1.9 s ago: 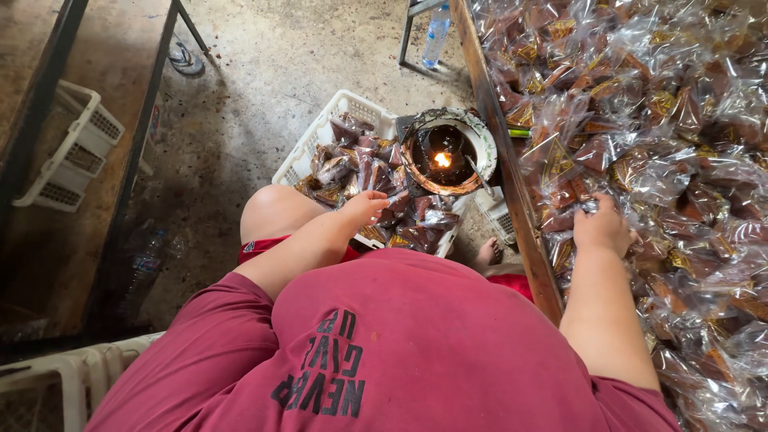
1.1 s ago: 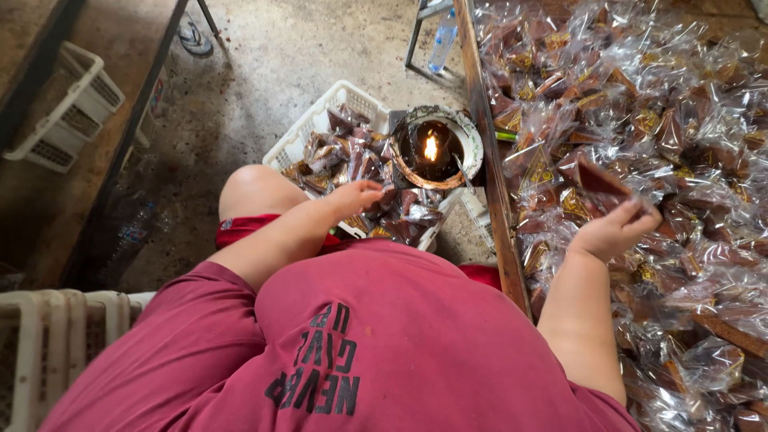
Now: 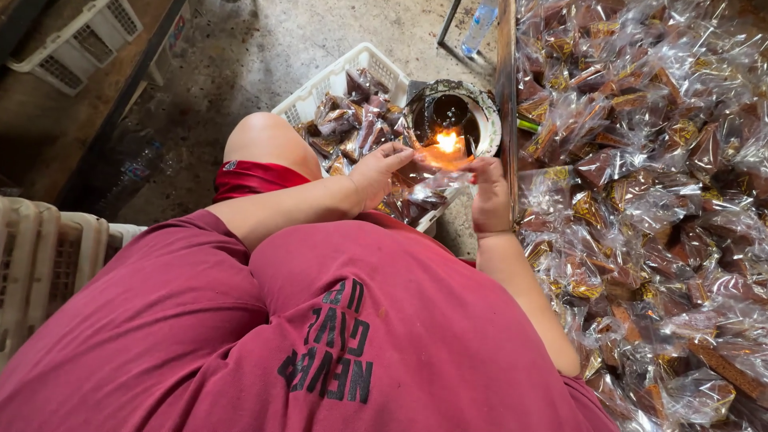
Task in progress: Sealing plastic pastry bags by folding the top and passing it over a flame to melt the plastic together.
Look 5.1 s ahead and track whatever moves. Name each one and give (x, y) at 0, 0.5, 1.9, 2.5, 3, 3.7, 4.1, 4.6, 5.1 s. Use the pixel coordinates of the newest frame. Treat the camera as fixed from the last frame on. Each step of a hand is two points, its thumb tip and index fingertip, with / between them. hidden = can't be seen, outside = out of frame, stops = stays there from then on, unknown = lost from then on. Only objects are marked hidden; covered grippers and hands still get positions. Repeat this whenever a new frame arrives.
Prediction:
brown pastry in clear plastic bag: (546, 192) (546, 192) (546, 192) (546, 192) (544, 186) (543, 180) (578, 174) (407, 175) (417, 183)
left hand: (417, 152)/(414, 154) (416, 165)/(409, 165) (430, 163)/(428, 183) (432, 178)/(428, 148) (398, 165)/(382, 152) (400, 178)/(393, 172) (404, 175)/(404, 170) (421, 180)/(413, 166) (420, 178)/(416, 166)
right hand: (476, 170)/(456, 171) (474, 164)/(489, 144) (498, 158)/(490, 157) (457, 170)/(452, 177) (526, 169)/(540, 160) (547, 187)/(565, 175) (549, 173)/(585, 170) (425, 191)/(426, 170) (455, 173)/(462, 154)

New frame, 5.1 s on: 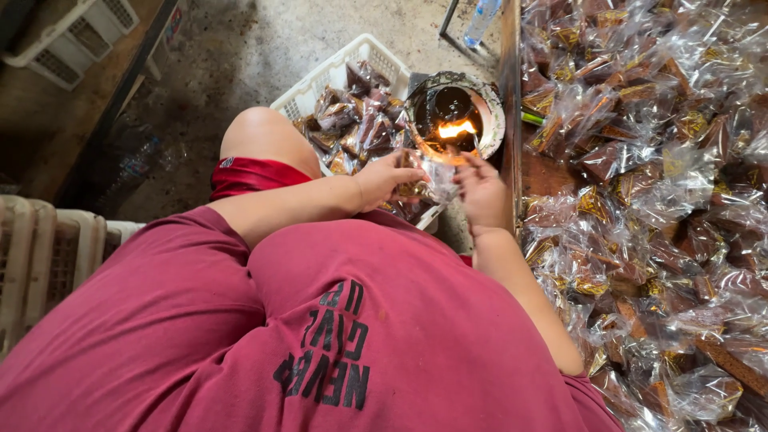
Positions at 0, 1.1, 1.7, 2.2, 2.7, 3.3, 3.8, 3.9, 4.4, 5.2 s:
brown pastry in clear plastic bag: (422, 180) (426, 185) (440, 184) (428, 164) (434, 177) hidden hidden hidden hidden hidden
brown pastry in clear plastic bag: (547, 216) (547, 216) (547, 216) (547, 216) (547, 216) (539, 202) (432, 174) (431, 172) (421, 182) (425, 189)
left hand: (425, 174)/(421, 162) (424, 183)/(420, 168) (434, 204)/(426, 195) (441, 157)/(440, 173) (434, 176)/(427, 149) (401, 163)/(397, 146) (428, 163)/(435, 158) (431, 169)/(436, 154) (426, 178)/(429, 170) (425, 181)/(425, 162)
right hand: (461, 169)/(469, 150) (441, 178)/(443, 180) (495, 162)/(485, 160) (493, 160)/(489, 157) (451, 172)/(442, 185) (522, 208)/(525, 187) (440, 190)/(448, 160) (442, 184)/(462, 149) (439, 180)/(445, 175) (440, 180)/(441, 158)

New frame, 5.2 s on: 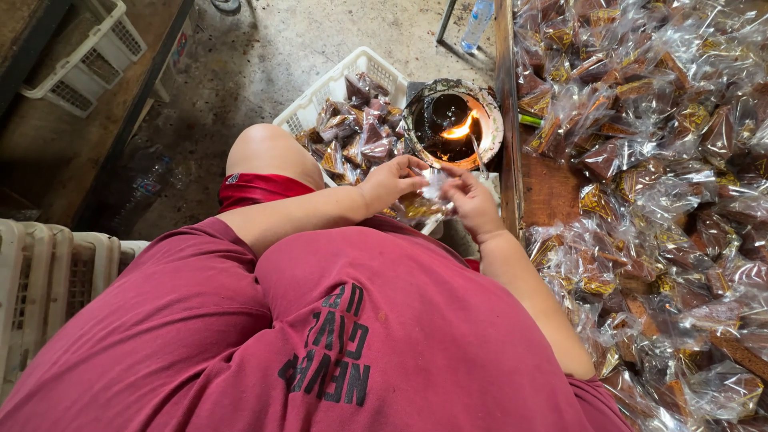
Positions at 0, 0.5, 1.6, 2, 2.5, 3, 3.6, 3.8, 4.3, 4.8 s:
brown pastry in clear plastic bag: (426, 196) (427, 192) (428, 170) (443, 186) (421, 194) hidden hidden hidden hidden hidden
brown pastry in clear plastic bag: (596, 200) (596, 200) (596, 200) (596, 200) (596, 200) (596, 200) (546, 190) (573, 174) (407, 208) (407, 201)
left hand: (426, 188)/(425, 169) (421, 195)/(427, 167) (433, 167)/(434, 183) (442, 203)/(440, 192) (427, 181)/(433, 172) (403, 173)/(401, 162) (406, 184)/(409, 175) (409, 184)/(413, 176) (423, 179)/(430, 179) (415, 177)/(414, 168)
right hand: (441, 187)/(440, 164) (443, 186)/(450, 194) (511, 160)/(504, 158) (464, 169)/(461, 173) (480, 167)/(483, 173) (553, 206)/(577, 188) (536, 201)/(562, 198) (566, 180)/(593, 184) (432, 206)/(441, 185) (454, 181)/(455, 186)

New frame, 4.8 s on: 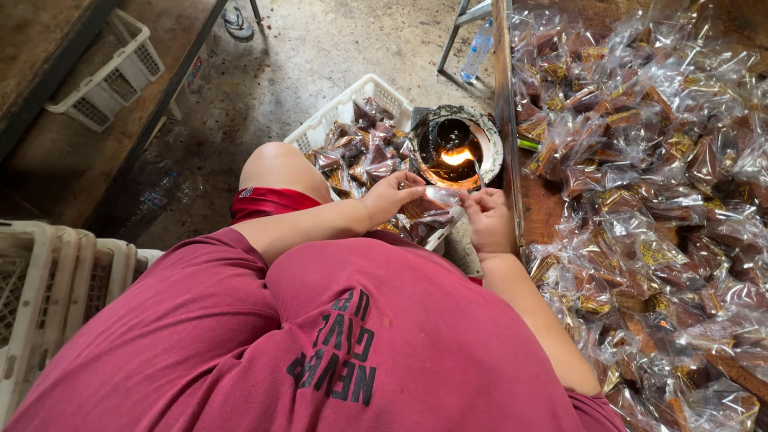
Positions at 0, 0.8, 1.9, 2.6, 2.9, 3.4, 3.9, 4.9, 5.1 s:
brown pastry in clear plastic bag: (425, 208) (431, 216) (442, 179) (445, 195) (436, 210) hidden hidden hidden hidden
brown pastry in clear plastic bag: hidden hidden hidden hidden hidden (577, 222) (594, 208) (428, 211) (428, 218)
left hand: (421, 193)/(421, 184) (426, 199)/(420, 199) (437, 185)/(437, 202) (442, 214)/(439, 176) (437, 205)/(429, 175) (401, 185)/(399, 168) (418, 193)/(421, 184) (424, 202)/(420, 198) (429, 226)/(431, 207)
right hand: (459, 198)/(460, 203) (442, 209)/(443, 202) (485, 188)/(481, 183) (461, 197)/(463, 201) (477, 194)/(477, 195) (566, 225)/(578, 222) (619, 210)/(616, 204) (452, 205)/(451, 210) (449, 209)/(451, 216)

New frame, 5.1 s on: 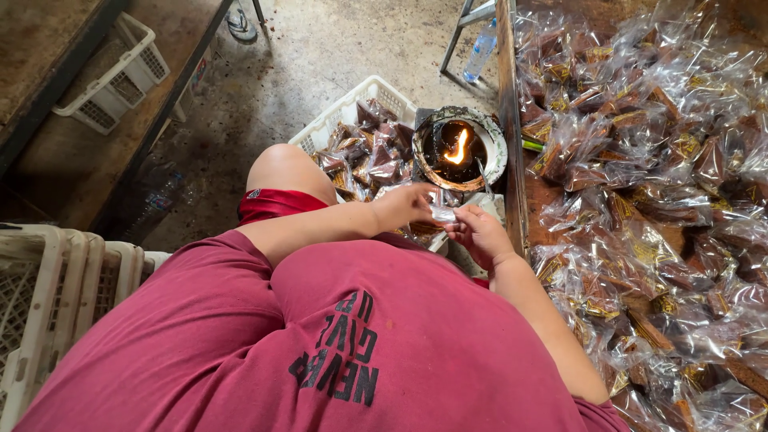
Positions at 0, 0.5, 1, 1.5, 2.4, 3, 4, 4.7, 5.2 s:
brown pastry in clear plastic bag: (434, 218) (443, 212) (436, 190) (453, 203) hidden hidden hidden hidden hidden
brown pastry in clear plastic bag: hidden hidden hidden hidden (554, 209) (434, 215) (434, 215) (444, 220) (448, 214)
left hand: (436, 226)/(437, 207) (441, 232)/(436, 219) (440, 194)/(436, 205) (447, 219)/(443, 221) (415, 197)/(407, 191) (437, 222)/(439, 203) (430, 204)/(427, 201) (437, 236)/(433, 225) (448, 230)/(446, 217)
right hand: (455, 209)/(457, 216) (457, 201)/(455, 202) (503, 187)/(491, 188) (468, 193)/(465, 200) (542, 209)/(560, 201) (465, 211)/(462, 197) (464, 205)/(499, 171) (496, 194)/(491, 201) (491, 190)/(488, 188)

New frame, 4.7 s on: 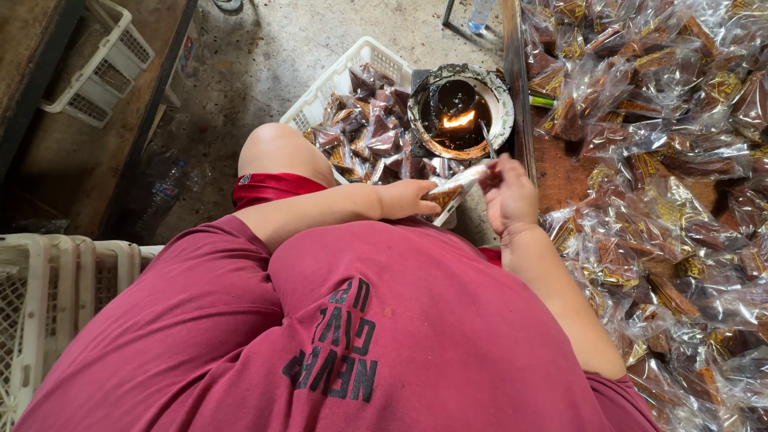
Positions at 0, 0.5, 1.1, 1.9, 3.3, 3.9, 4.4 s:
brown pastry in clear plastic bag: (446, 192) (450, 185) (442, 158) (401, 190) hidden hidden hidden
left hand: (440, 209)/(436, 197) (451, 203)/(449, 189) (449, 165)/(450, 176) (411, 175)/(411, 170) (419, 188)/(426, 162) (408, 202)/(417, 198) (390, 160)/(392, 159)
right hand: (501, 161)/(495, 169) (495, 157)/(491, 155) (490, 156)/(483, 154) (499, 150)/(495, 168) (521, 215)/(523, 171) (524, 212)/(523, 172) (526, 214)/(522, 178)

